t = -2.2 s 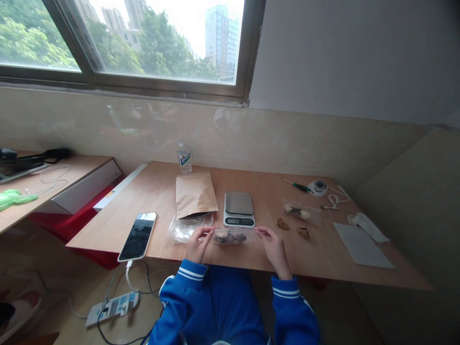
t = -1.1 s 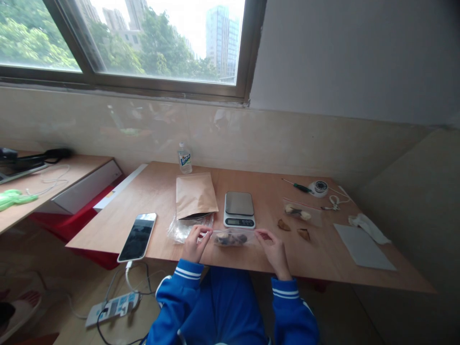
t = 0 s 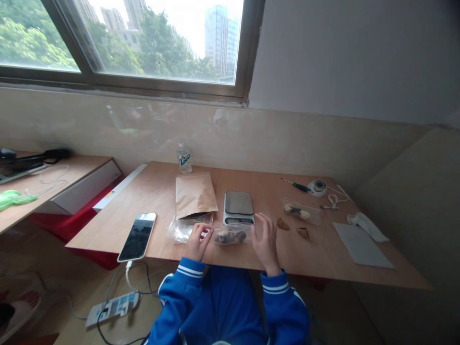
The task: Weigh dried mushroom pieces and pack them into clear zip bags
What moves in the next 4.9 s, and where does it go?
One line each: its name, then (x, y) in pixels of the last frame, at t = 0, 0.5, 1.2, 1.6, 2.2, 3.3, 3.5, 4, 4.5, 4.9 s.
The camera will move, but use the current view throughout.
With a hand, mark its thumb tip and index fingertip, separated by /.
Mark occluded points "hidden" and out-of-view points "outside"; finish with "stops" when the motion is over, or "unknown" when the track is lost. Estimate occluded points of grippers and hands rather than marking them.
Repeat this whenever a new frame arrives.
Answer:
clear zip bag of dried mushrooms: (232, 236) (228, 237) (226, 239) (226, 237) (223, 240) (225, 241) stops
left hand: (212, 230)/(212, 231) (214, 231)/(214, 232) (214, 231)/(215, 232) (215, 232)/(215, 231) stops
right hand: (253, 227)/(252, 217) (222, 227)/(221, 232) (222, 230)/(223, 230) (227, 227)/(226, 233) (222, 233)/(223, 231) (226, 231)/(225, 237) (224, 235)/(224, 228) (231, 232)/(228, 237) (230, 232)/(229, 235) (231, 234)/(231, 238)

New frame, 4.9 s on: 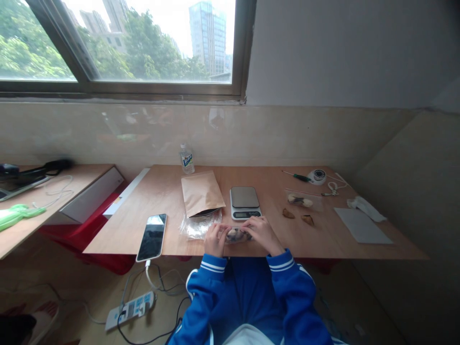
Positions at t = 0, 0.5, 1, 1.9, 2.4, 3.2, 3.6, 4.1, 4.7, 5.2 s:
left hand: (228, 228)/(228, 229) (229, 227)/(229, 228) (229, 226)/(229, 226) (239, 225)/(240, 221) (238, 224)/(237, 226) (237, 225)/(236, 228) (233, 226)/(234, 228) (239, 227)/(238, 228) (240, 229)/(239, 228) (239, 230)/(236, 231)
right hand: (242, 226)/(242, 229) (246, 222)/(243, 228) (252, 226)/(252, 228) (261, 224)/(259, 224) (260, 219)/(257, 221) (260, 222)/(255, 221) (257, 222)/(252, 221) (251, 228)/(248, 224) stops

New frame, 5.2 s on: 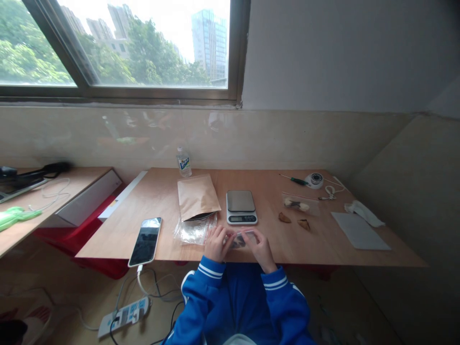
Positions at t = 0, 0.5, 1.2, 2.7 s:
clear zip bag of dried mushrooms: (239, 240) (237, 240) (235, 238) (295, 201)
left hand: (233, 235)/(231, 236) (233, 234)/(231, 234) (225, 230)/(228, 232) (219, 236)/(223, 242)
right hand: (242, 233)/(240, 232) (237, 233)/(237, 233) (245, 229)/(242, 230) (283, 214)/(287, 209)

